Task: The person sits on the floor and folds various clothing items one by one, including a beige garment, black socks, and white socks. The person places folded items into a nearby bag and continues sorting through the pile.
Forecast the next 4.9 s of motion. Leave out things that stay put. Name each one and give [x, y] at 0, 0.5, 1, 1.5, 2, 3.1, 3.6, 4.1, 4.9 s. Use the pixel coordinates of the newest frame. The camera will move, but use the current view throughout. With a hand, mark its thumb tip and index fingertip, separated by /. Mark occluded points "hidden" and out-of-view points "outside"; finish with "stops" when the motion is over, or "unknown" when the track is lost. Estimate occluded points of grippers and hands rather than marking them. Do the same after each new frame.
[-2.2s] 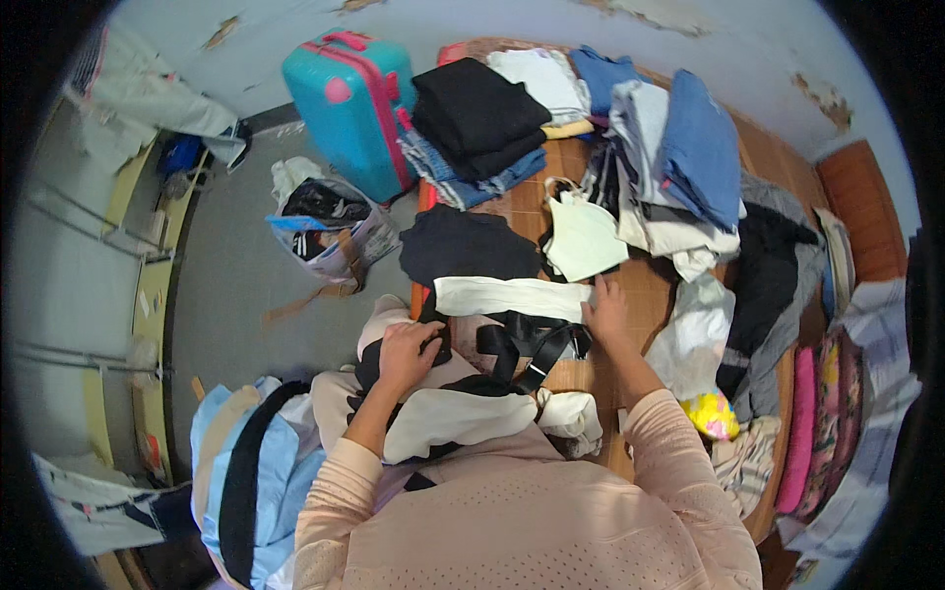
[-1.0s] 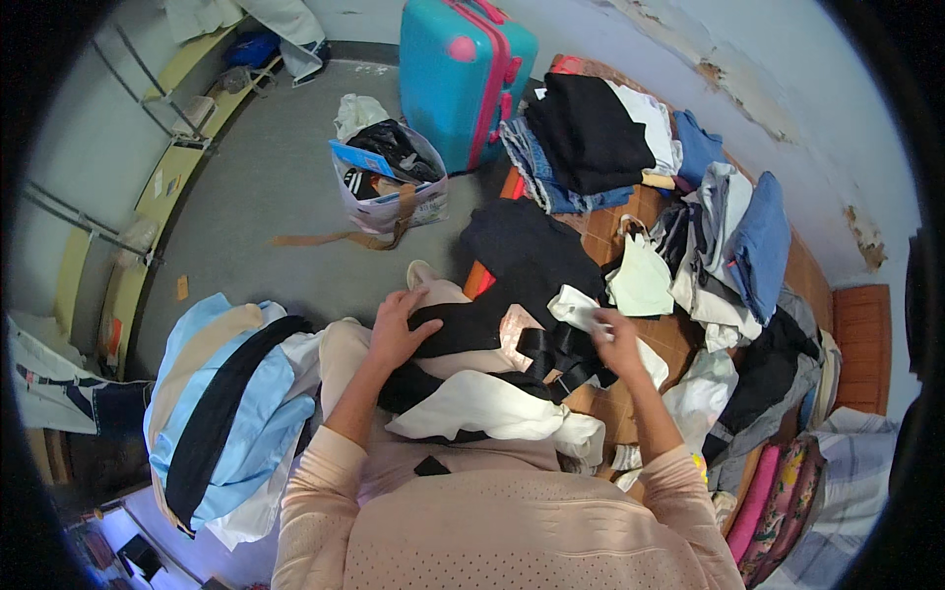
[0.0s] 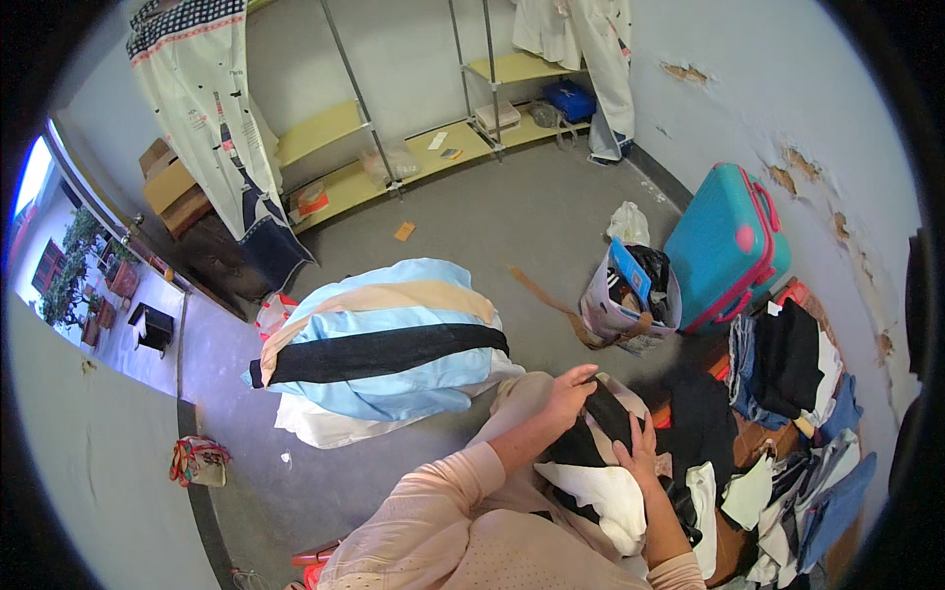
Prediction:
long plain black sock: [608, 412] [622, 427] [633, 439] [634, 448] [630, 436] [662, 448] [661, 447] [668, 455] [669, 447]
left hand: [597, 383]/[596, 365] [621, 397]/[626, 378] [632, 423]/[636, 413] [633, 420]/[643, 409] [608, 387]/[620, 393] [573, 357]/[579, 364] [571, 357]/[575, 362] [592, 370]/[593, 375] [579, 359]/[586, 366]
right hand: [613, 445]/[632, 414] [637, 436]/[648, 408] [647, 418]/[645, 422] [642, 425]/[639, 429] [647, 456]/[649, 453] [712, 490]/[714, 487] [713, 501]/[715, 497] [739, 499]/[738, 496] [737, 476]/[734, 474]

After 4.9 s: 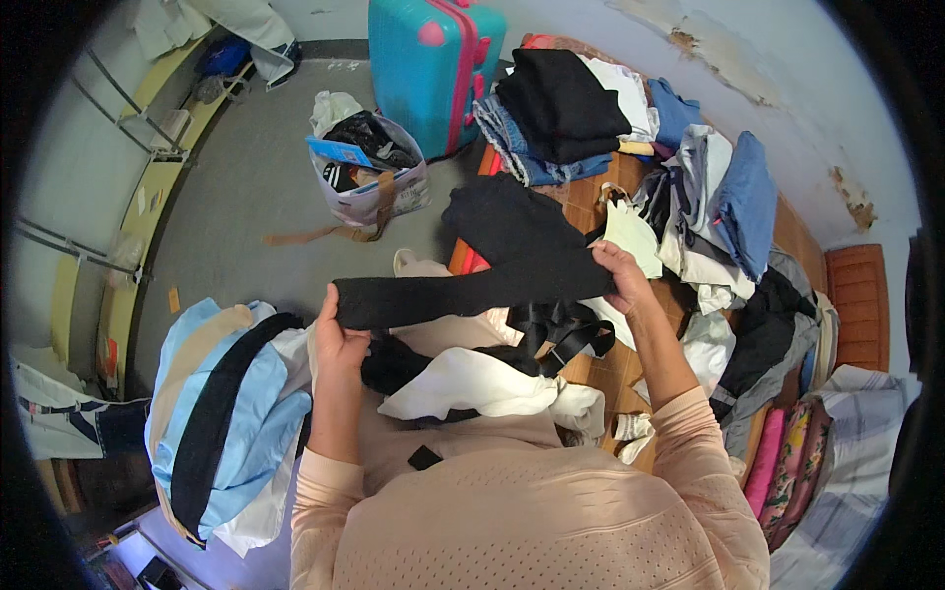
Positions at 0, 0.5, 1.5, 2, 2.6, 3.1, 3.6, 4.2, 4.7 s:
long plain black sock: [472, 294] [458, 304] [551, 297] stops
black sock with white stripes: [337, 177] [337, 177] [337, 177] [337, 177] [337, 177] [348, 196] [337, 189] [330, 175] [376, 200]
black sock with white stripes: hidden hidden hidden hidden hidden hidden hidden [366, 190] [434, 217]
left hand: [330, 285]/[343, 283] [334, 295]/[342, 290] [354, 298]/[357, 289] [379, 278]/[383, 274] [388, 267]/[395, 264] [386, 265]/[395, 262] [391, 268]/[399, 265] [376, 261]/[383, 256] [350, 249]/[362, 226]
right hand: [594, 248]/[589, 248] [567, 282]/[563, 285] [535, 239]/[533, 223] [383, 214]/[372, 184] [375, 240]/[375, 236] [355, 213]/[361, 214] [339, 213]/[342, 210] [351, 176]/[350, 169] [422, 195]/[416, 190]

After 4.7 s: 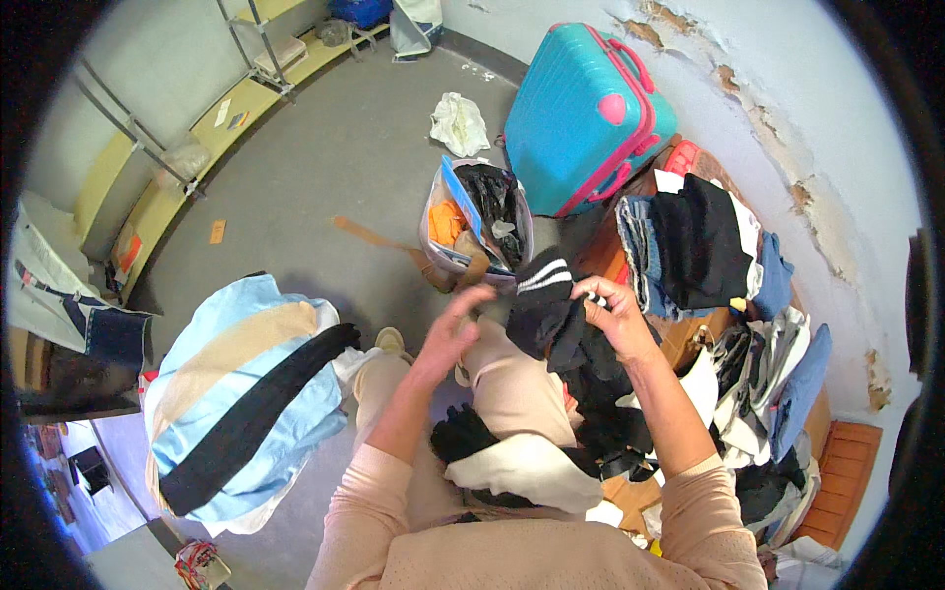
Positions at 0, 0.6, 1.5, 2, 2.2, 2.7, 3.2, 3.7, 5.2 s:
black sock with white stripes: [537, 299] [556, 393] [586, 402] [535, 475] [523, 467] [527, 466] [500, 478] stops
black sock with white stripes: [579, 336] [655, 387] [643, 471] [628, 514] [601, 504] [610, 511] [634, 525] [579, 476] [594, 517]
left hand: [479, 327]/[490, 297] [536, 337]/[553, 337] [536, 337]/[556, 325] [456, 441]/[452, 405] [453, 447]/[450, 420] [456, 447]/[457, 419] [567, 524]/[593, 478] [581, 450]/[602, 429] [548, 509]/[558, 486]
right hand: [575, 307]/[571, 300] [654, 363]/[647, 344] [623, 445]/[646, 439] [598, 495]/[618, 490] [575, 484]/[589, 483] [592, 493]/[593, 492] [657, 493]/[638, 481] [598, 505]/[597, 463] [642, 521]/[626, 510]

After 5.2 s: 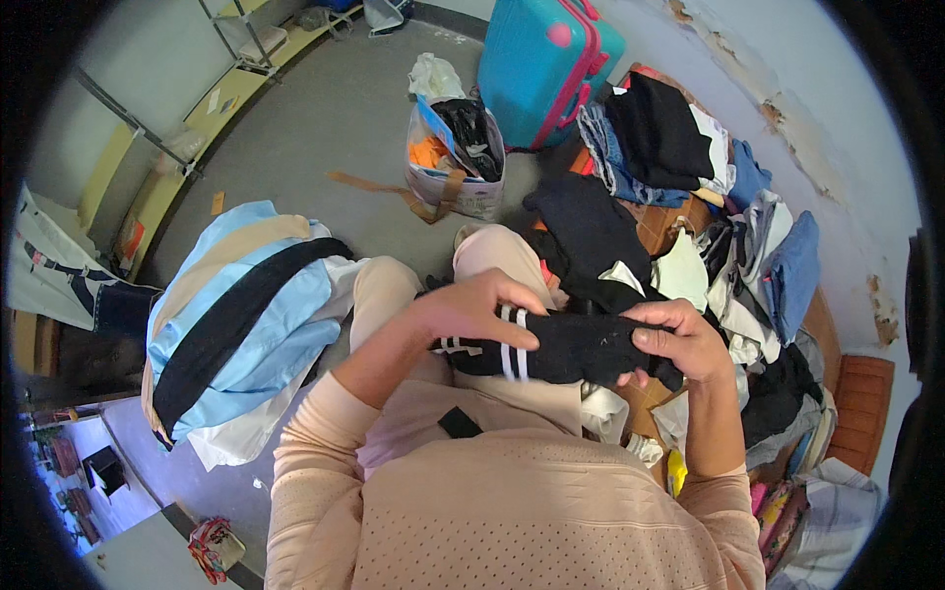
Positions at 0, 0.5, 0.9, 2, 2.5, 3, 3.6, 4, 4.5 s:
black sock with white stripes: [579, 348] [506, 334] [517, 342] [530, 346] [531, 349] [511, 330] [491, 341] [485, 343] [484, 349]
left hand: [528, 346]/[537, 325] [436, 346]/[450, 340] [482, 339]/[479, 318] [511, 331]/[517, 301] [507, 331]/[509, 293] [507, 334]/[511, 290] [499, 345]/[489, 293] [473, 358]/[466, 314] [424, 344]/[430, 323]
right hand: [632, 340]/[611, 331] [560, 388]/[552, 361] [573, 369]/[578, 344] [564, 369]/[575, 363] [578, 383]/[585, 375] [536, 377]/[530, 357] [497, 349]/[497, 300] [507, 341]/[515, 291] [506, 346]/[512, 298]

